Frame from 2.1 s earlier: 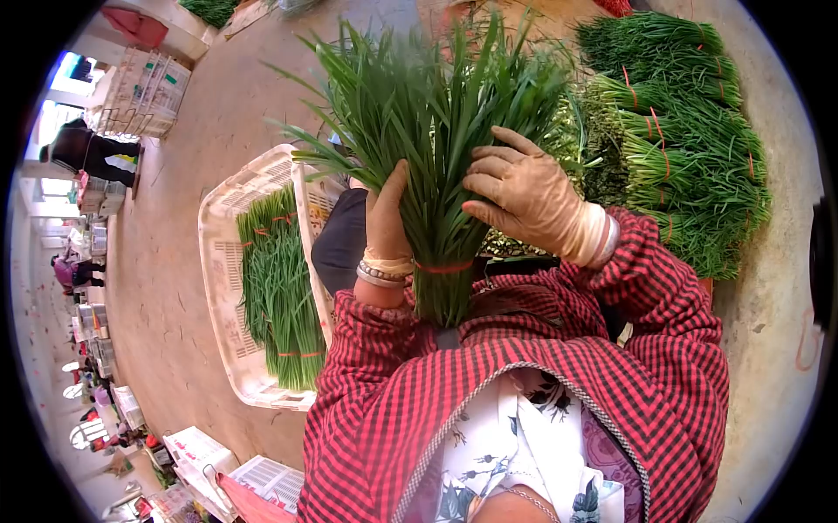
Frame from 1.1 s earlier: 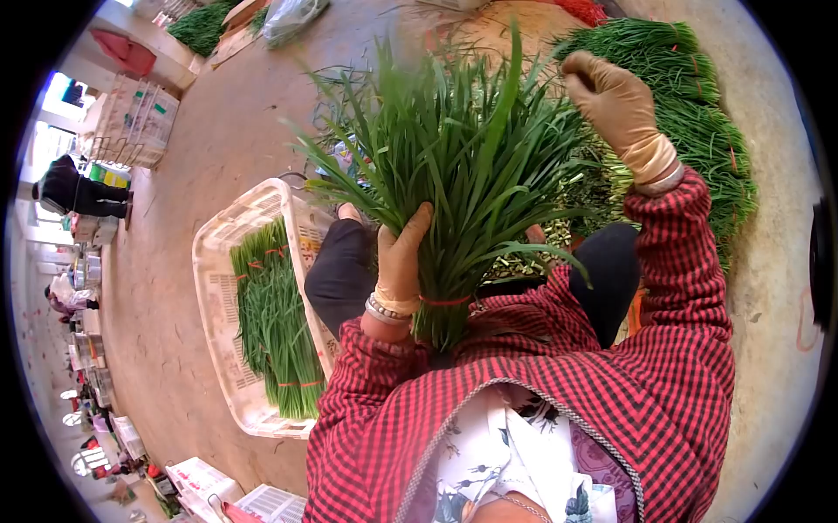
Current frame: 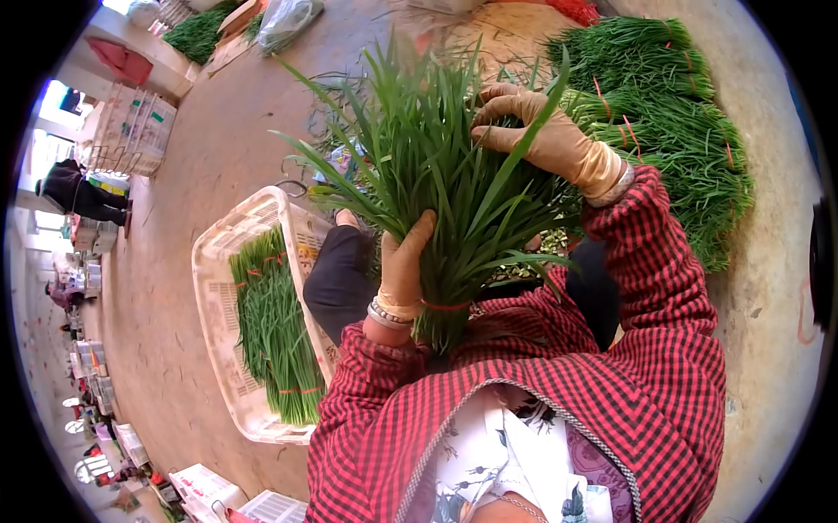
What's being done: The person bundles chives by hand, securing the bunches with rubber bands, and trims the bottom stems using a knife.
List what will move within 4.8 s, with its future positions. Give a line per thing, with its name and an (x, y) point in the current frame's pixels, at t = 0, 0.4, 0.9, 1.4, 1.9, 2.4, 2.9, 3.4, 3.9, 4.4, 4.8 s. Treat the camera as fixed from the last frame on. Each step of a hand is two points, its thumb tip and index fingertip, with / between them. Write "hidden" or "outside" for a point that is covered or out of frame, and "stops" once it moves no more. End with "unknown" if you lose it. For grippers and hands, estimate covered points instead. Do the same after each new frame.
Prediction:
bunch of green chives tied with a red band: (445, 203) (439, 200) (408, 162) (417, 203) (410, 211) (415, 231) (412, 226) (415, 224) (420, 221) (413, 226) (409, 233)
left hand: (428, 214)/(431, 195) (417, 215)/(420, 197) (389, 130)/(387, 115) (381, 205)/(418, 197) (370, 201)/(367, 179) (348, 212)/(372, 199) (355, 214)/(378, 203) (393, 217)/(392, 195) (407, 210)/(402, 192) (397, 206)/(397, 192) (386, 212)/(391, 196)
right hand: (476, 141)/(474, 123) (515, 122)/(507, 110) (458, 226)/(451, 187) (456, 263)/(445, 228) (425, 174)/(423, 143) (487, 155)/(481, 156) (469, 165)/(463, 159) (490, 165)/(479, 162) (444, 136)/(456, 119) (422, 185)/(410, 170) (453, 213)/(455, 205)

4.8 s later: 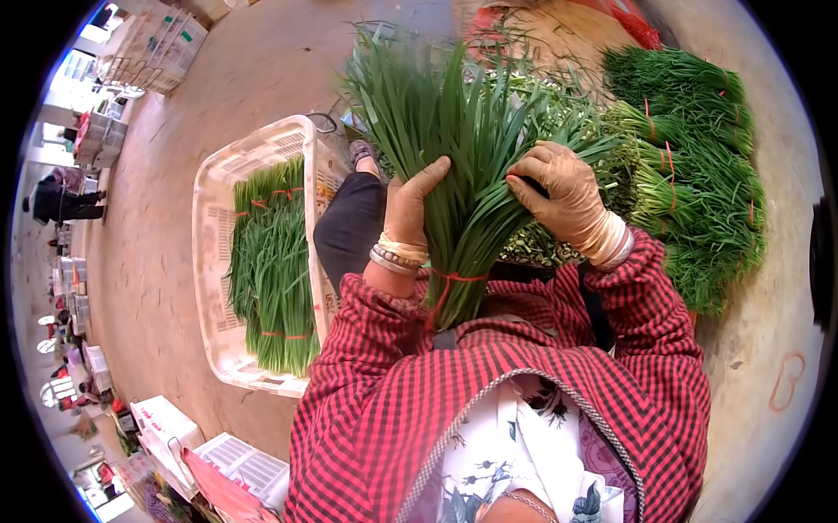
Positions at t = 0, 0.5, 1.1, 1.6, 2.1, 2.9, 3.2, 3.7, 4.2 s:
bunch of green chives tied with a red band: (461, 190) (463, 188) (475, 182) (495, 179) (501, 174) (484, 174) (483, 120) (483, 159) (480, 167)
left hand: (441, 161)/(447, 148) (424, 156)/(433, 146) (452, 163)/(450, 152) (478, 169)/(477, 157) (492, 176)/(493, 170) (465, 155)/(470, 152) (469, 74)/(461, 70) (451, 140)/(482, 144) (434, 134)/(450, 137)
right hand: (514, 181)/(517, 173) (526, 213)/(532, 196) (572, 138)/(569, 122) (562, 76)/(548, 63) (619, 93)/(610, 87) (633, 47)/(635, 35) (506, 195)/(507, 147) (500, 213)/(487, 192) (553, 137)/(561, 121)

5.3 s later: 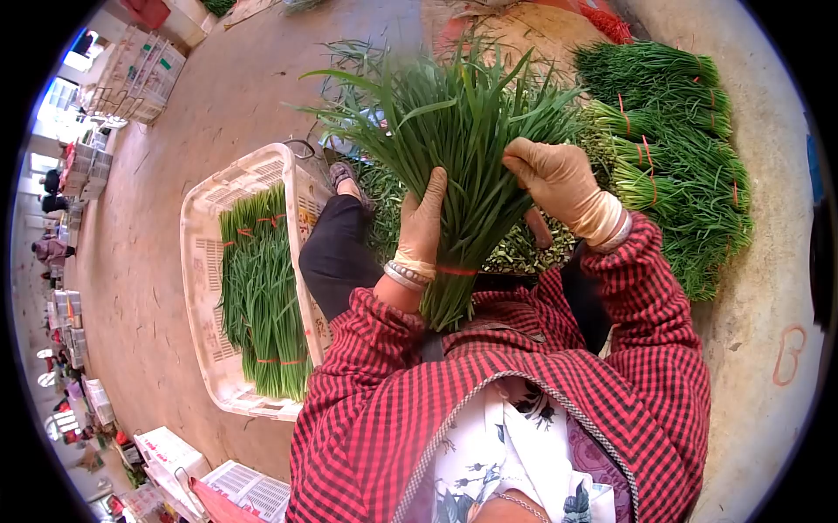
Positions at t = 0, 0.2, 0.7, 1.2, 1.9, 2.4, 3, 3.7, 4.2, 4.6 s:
bunch of green chives tied with a red band: (469, 183) (469, 184) (470, 191) (456, 156) (435, 183) (435, 193) (419, 190) (396, 192) (397, 192) (417, 198)
left hand: (437, 169)/(445, 167) (440, 170)/(444, 167) (442, 171)/(449, 168) (410, 112)/(431, 115) (411, 202)/(458, 202) (434, 221)/(450, 206) (406, 195)/(432, 191) (388, 199)/(391, 190) (390, 201)/(389, 191) (414, 207)/(411, 194)
right hand: (505, 162)/(506, 157) (566, 105)/(570, 92) (533, 101)/(532, 93) (478, 211)/(479, 181) (476, 221)/(477, 213) (499, 177)/(504, 173) (471, 211)/(465, 210) (444, 271)/(458, 263) (445, 244)/(450, 239) (426, 209)/(437, 193)

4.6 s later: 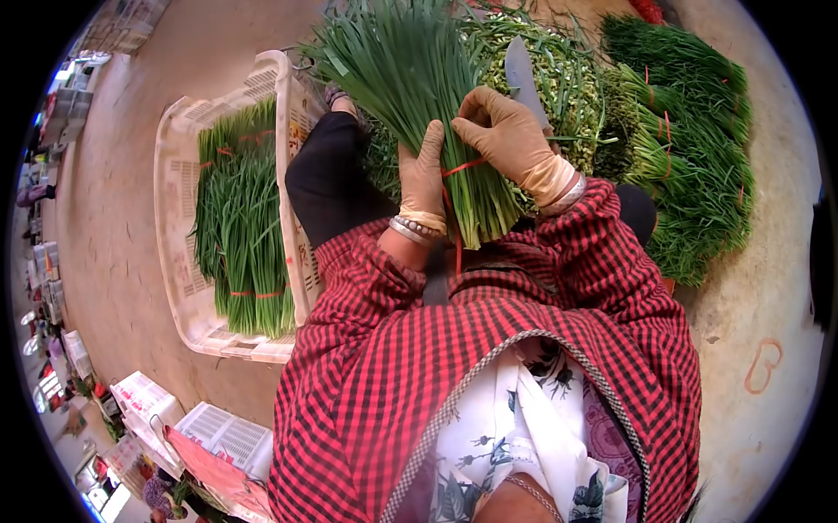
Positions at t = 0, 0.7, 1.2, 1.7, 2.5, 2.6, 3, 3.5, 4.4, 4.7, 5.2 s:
bunch of green chives tied with a red band: (439, 115) (444, 125) (449, 119) (435, 109) (430, 114) (430, 115) (389, 103) (387, 106) (382, 105) (330, 102) (350, 104)
left hand: (436, 123)/(429, 111) (442, 126)/(439, 117) (443, 126)/(461, 135) (432, 110)/(444, 109) (436, 116)/(424, 102) (427, 116)/(428, 107) (395, 105)/(380, 93) (401, 109)/(371, 91) (377, 104)/(369, 93) (324, 107)/(331, 95) (328, 106)/(370, 86)
right hand: (450, 128)/(462, 113) (461, 132)/(462, 135) (489, 126)/(479, 127) (526, 136)/(513, 132) (467, 155)/(464, 142) (465, 154)/(468, 143) (469, 192)/(473, 185) (450, 201)/(452, 197) (465, 220)/(469, 222) (562, 240)/(566, 235) (548, 156)/(542, 122)

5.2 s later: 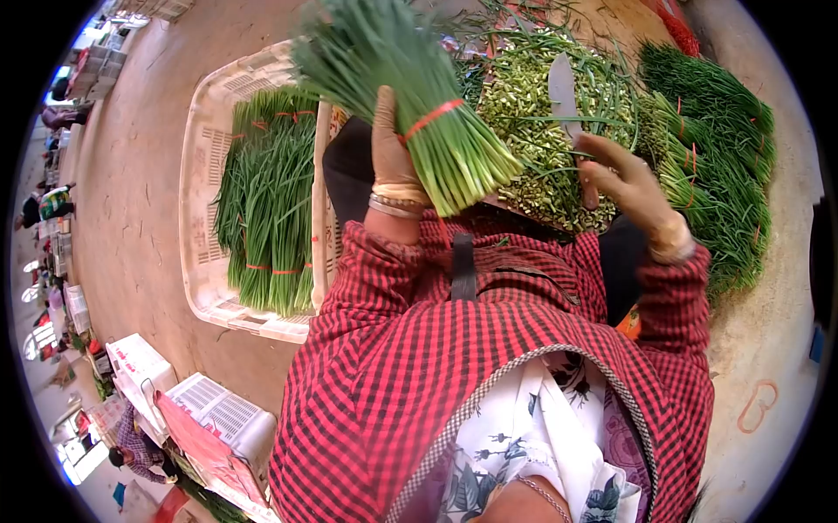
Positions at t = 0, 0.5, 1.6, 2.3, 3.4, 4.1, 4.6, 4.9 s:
bunch of green chives tied with a red band: (403, 92) (475, 102) (431, 107) (354, 107) (339, 110) (474, 118) (458, 77) (380, 123)
left hand: (382, 89)/(424, 77) (494, 121)/(468, 94) (422, 105)/(446, 99) (327, 111)/(360, 85) (318, 115)/(347, 89) (454, 135)/(472, 117) (449, 159)/(450, 99) (360, 199)/(375, 156)
right hand: (585, 168)/(581, 136) (476, 152)/(492, 111) (499, 194)/(504, 180) (585, 195)/(581, 164) (543, 239)/(545, 236) (483, 103)/(464, 81) (543, 45)/(529, 21) (615, 44)/(608, 30)

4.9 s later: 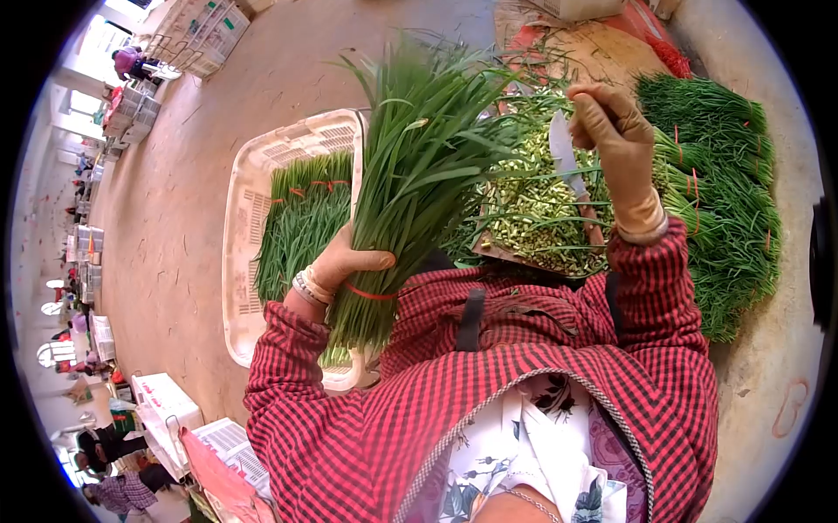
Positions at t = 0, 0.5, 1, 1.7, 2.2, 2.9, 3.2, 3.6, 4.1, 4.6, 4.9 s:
bunch of green chives tied with a red band: (403, 196) (406, 209) (430, 234) (441, 233) (442, 245) (437, 243) (438, 241) (438, 243) (437, 239) (416, 239) (425, 238)
left hand: (389, 259)/(401, 223) (399, 271)/(399, 213) (408, 298)/(413, 250) (433, 244)/(418, 229) (421, 222)/(427, 228) (410, 219)/(420, 217) (412, 216)/(421, 219) (411, 220)/(420, 220) (407, 220)/(418, 218) (378, 218)/(393, 219) (396, 220)/(400, 207)
right hand: (577, 104)/(572, 92) (466, 168)/(477, 135) (477, 229)/(474, 216) (477, 268)/(467, 245) (535, 195)/(528, 184) (525, 161)/(522, 146) (501, 238)/(507, 245) (517, 209)/(516, 201) (554, 165)/(553, 152) (526, 267)/(519, 262) (543, 190)/(537, 169)

